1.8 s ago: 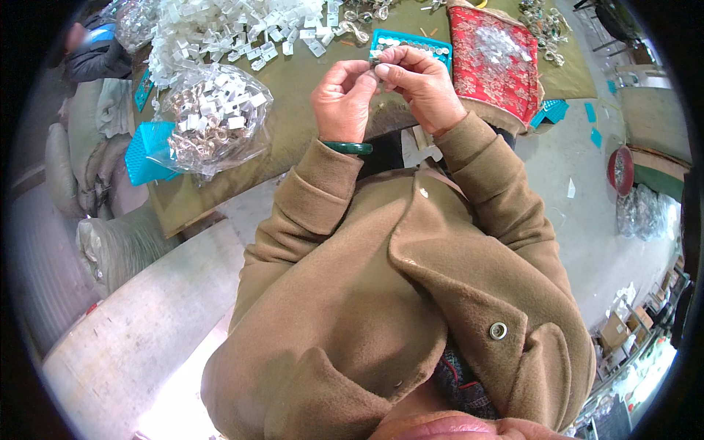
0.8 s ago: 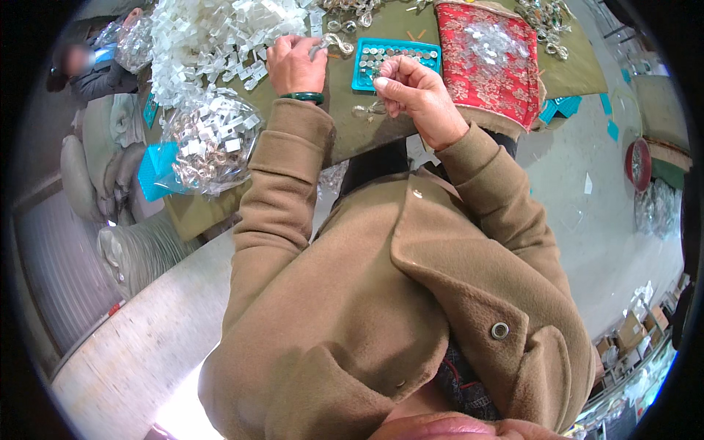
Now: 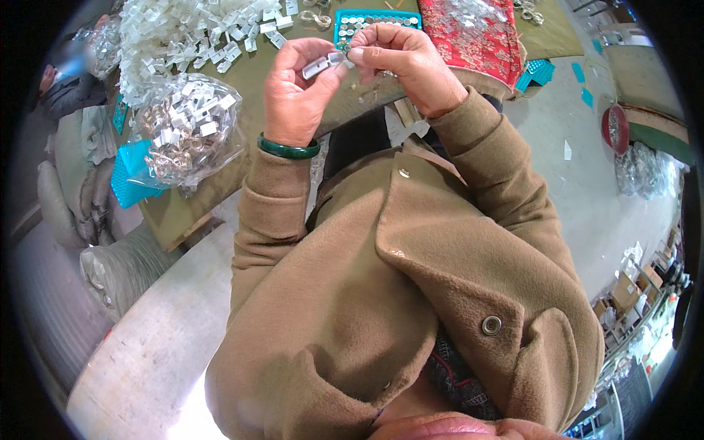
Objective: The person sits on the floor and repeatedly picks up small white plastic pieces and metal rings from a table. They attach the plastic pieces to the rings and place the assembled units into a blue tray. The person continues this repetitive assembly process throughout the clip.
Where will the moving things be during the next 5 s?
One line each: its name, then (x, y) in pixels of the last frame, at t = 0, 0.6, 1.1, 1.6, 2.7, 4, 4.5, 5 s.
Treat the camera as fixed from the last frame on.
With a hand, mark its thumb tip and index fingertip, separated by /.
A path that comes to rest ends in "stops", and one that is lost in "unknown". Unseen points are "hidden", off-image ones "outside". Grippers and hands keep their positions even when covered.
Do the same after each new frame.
coiled LED wire string: (384, 75) (356, 90) (361, 85) (362, 81) (411, 90) (392, 79) (390, 81) (395, 68)
white hinged plastic battery case: (323, 65) (320, 46) (338, 39) (321, 54) (377, 60) (375, 46) (365, 47) (364, 44)
left hand: (341, 66)/(332, 45) (323, 63)/(317, 44) (339, 62)/(340, 48) (313, 58)/(328, 51) (381, 71)/(385, 65) (373, 61)/(378, 53) (357, 50)/(367, 53) (363, 56)/(371, 51)
right hand: (357, 54)/(349, 51) (347, 66)/(341, 63) (350, 63)/(348, 59) (358, 64)/(354, 52) (416, 20)/(415, 16) (391, 62)/(389, 57) (398, 27)/(393, 20) (392, 44)/(390, 32)

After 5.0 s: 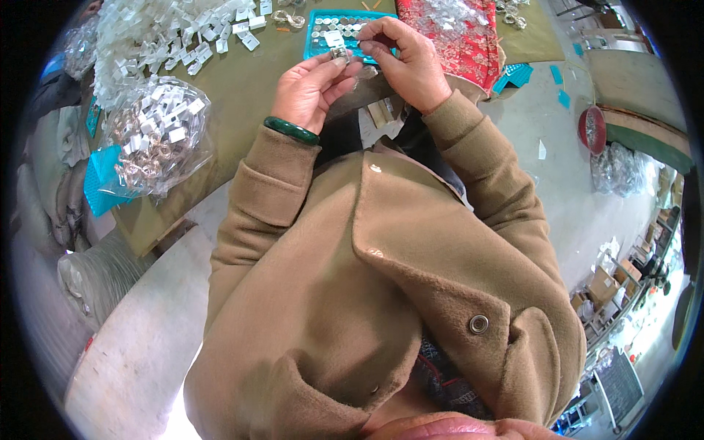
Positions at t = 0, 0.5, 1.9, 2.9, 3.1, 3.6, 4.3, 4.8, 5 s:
coiled LED wire string: (367, 71) hidden (361, 93) (366, 101) (367, 106) (379, 105) (354, 111) (332, 102) (327, 101)
white hinged plastic battery case: (337, 46) (347, 53) (342, 67) (379, 56) (378, 62) (384, 56) (360, 67) (336, 62) (316, 58)
left hand: (335, 59)/(344, 53) (344, 67)/(351, 56) (317, 64)/(333, 62) (373, 59)/(384, 59) (374, 61)/(387, 59) (368, 53)/(387, 55) (349, 58)/(365, 64) (327, 57)/(338, 60) (310, 54)/(319, 52)
right hand: (366, 46)/(365, 34) (367, 61)/(357, 57) (352, 64)/(333, 53) (428, 45)/(432, 38) (430, 45)/(431, 38) (408, 47)/(404, 45) (370, 62)/(373, 60) (348, 58)/(345, 51) (325, 16)/(324, 16)

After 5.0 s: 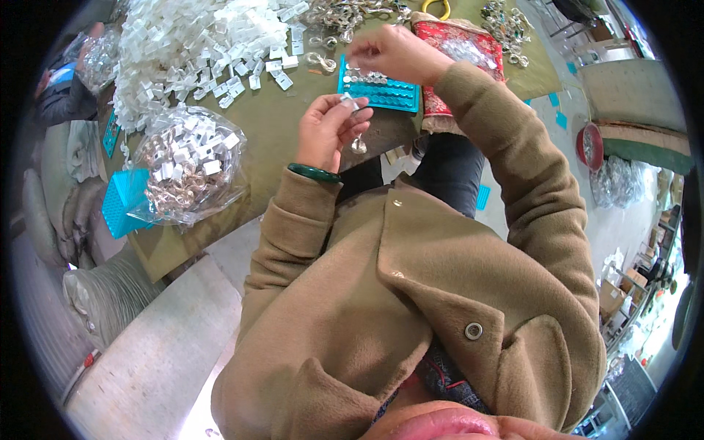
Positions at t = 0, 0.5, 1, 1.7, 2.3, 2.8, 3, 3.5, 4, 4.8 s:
coiled LED wire string: (359, 144) (311, 131) (328, 103) (316, 121) (350, 142) (345, 137) hidden hidden hidden (339, 178)
white hinged plastic battery case: (349, 102) (285, 84) (285, 108) (279, 118) (312, 127) (311, 127) (302, 146) hidden hidden (325, 150)
coiled LED wire string: hidden (319, 45) (313, 76) (310, 92) (341, 102) (359, 124) (369, 136) (370, 141) (360, 149) (390, 162)
left hand: (344, 99)/(351, 97) (288, 82)/(292, 79) (310, 95)/(306, 89) (304, 96)/(309, 97) (340, 108)/(340, 106) (347, 117)/(343, 113) (316, 108)/(314, 101) (282, 80)/(267, 81) (269, 86)/(261, 88) (324, 124)/(331, 123)
right hand: (358, 63)/(355, 62) (334, 40)/(335, 33) (320, 78)/(311, 74) (314, 91)/(306, 84) (344, 101)/(347, 90) (355, 105)/(356, 100) (365, 96)/(369, 95) (355, 107)/(359, 104) (344, 115)/(348, 112) (365, 127)/(358, 127)

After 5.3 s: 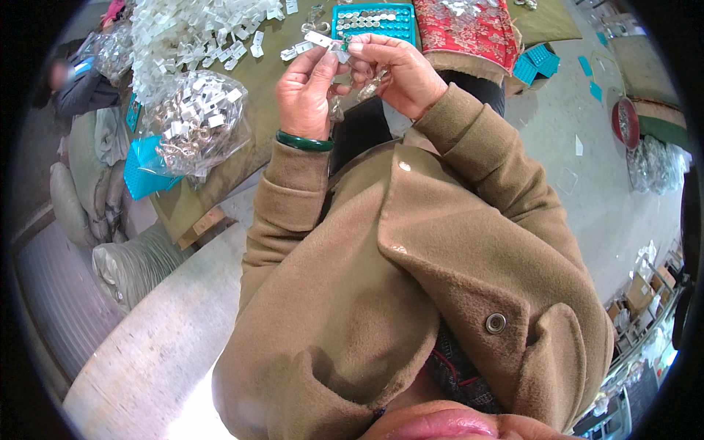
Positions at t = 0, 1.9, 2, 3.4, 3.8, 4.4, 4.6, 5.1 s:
coiled LED wire string: (336, 110) (350, 116) (356, 114) (366, 98) (361, 101) (354, 110) (354, 104) (357, 103)
white hinged plastic battery case: hidden (314, 89) (314, 86) (356, 71) (354, 74) (352, 82) (346, 76) (348, 76)
coiled LED wire string: (372, 86) (373, 50) (373, 49) (395, 72) (393, 68) (379, 86) (379, 78) (381, 77)
white hinged plastic battery case: (324, 42) (319, 51) (322, 51) (363, 38) (362, 36) (361, 43) (357, 40) (352, 42)
left hand: (330, 56)/(331, 46) (308, 56)/(325, 47) (308, 54)/(327, 46) (360, 49)/(369, 45) (360, 50)/(367, 44) (360, 59)/(364, 52) (351, 51)/(359, 49) (347, 50)/(355, 51)
right hand: (355, 45)/(348, 51) (352, 57)/(354, 47) (352, 55)/(354, 45) (394, 16)/(395, 12) (386, 26)/(390, 20) (375, 60)/(369, 53) (382, 36)/(375, 29) (380, 29)/(377, 23)

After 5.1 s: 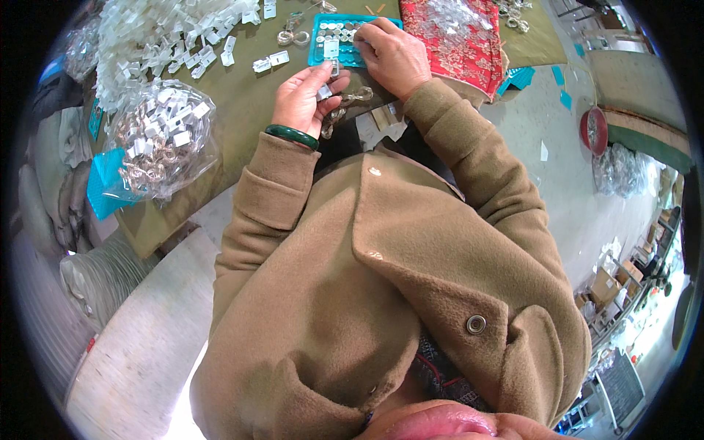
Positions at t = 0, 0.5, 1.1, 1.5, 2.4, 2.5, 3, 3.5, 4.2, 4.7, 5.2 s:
coiled LED wire string: (331, 122) (335, 129) (333, 134) (344, 136) (368, 141) (367, 141) (350, 133) (362, 136) hidden hidden hidden
white hinged plastic battery case: (323, 92) (327, 100) (330, 100) (331, 101) (331, 105) (335, 106) (346, 106) (347, 107) (347, 110) hidden hidden
coiled LED wire string: (359, 96) (366, 98) (360, 99) (364, 105) (368, 121) (362, 100) (381, 112) (364, 115) (365, 122) (335, 120) (316, 114)
white hinged plastic battery case: (331, 55) (337, 56) (345, 60) (341, 53) (343, 68) (347, 67) (363, 73) (375, 74) (364, 70) (352, 79) (349, 76)
left hand: (325, 65)/(334, 65) (336, 74)/(342, 66) (346, 80)/(345, 66) (333, 72)/(343, 64) (324, 64)/(340, 65) (326, 63)/(347, 68) (354, 73)/(366, 68) (368, 69)/(384, 71) (344, 68)/(362, 66) (343, 74)/(354, 79) (335, 70)/(346, 73)
right hand: (362, 43)/(360, 35) (361, 57)/(361, 43) (358, 77)/(357, 67) (341, 57)/(339, 65) (348, 84)/(331, 56) (350, 82)/(336, 59) (437, 69)/(436, 57) (447, 52)/(443, 43) (382, 57)/(374, 56) (366, 76)/(364, 77) (363, 70)/(364, 68)

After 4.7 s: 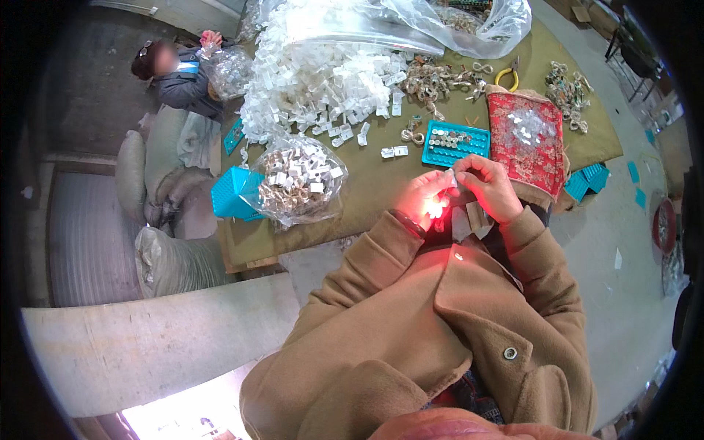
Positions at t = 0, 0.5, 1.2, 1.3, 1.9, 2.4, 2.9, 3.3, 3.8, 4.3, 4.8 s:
coiled LED wire string: (435, 207) (422, 200) (412, 196) (415, 197) (427, 202) (345, 172) hidden hidden hidden hidden hidden
white hinged plastic battery case: (451, 177) (449, 175) (443, 168) (444, 169) (445, 172) (333, 149) hidden hidden hidden hidden hidden
coiled LED wire string: hidden hidden (413, 134) (413, 134) (413, 134) (413, 134) (409, 125) (415, 117) (410, 164) (412, 201) (436, 178)
left hand: (445, 172)/(452, 177) (440, 168)/(447, 171) (425, 158)/(440, 165) (426, 159)/(441, 166) (438, 161)/(444, 168) (339, 152)/(344, 142) (295, 158)/(289, 149) (311, 157)/(312, 146) (404, 149)/(406, 141) (426, 172)/(427, 169) (435, 173)/(432, 171)
right hand: (461, 176)/(459, 176) (458, 171)/(460, 170) (455, 166)/(453, 163) (456, 167)/(455, 163) (455, 173)/(453, 168) (431, 115)/(428, 110) (425, 114)/(423, 113) (427, 106)/(422, 100) (424, 146)/(414, 135) (438, 165)/(434, 156) (441, 169)/(441, 165)

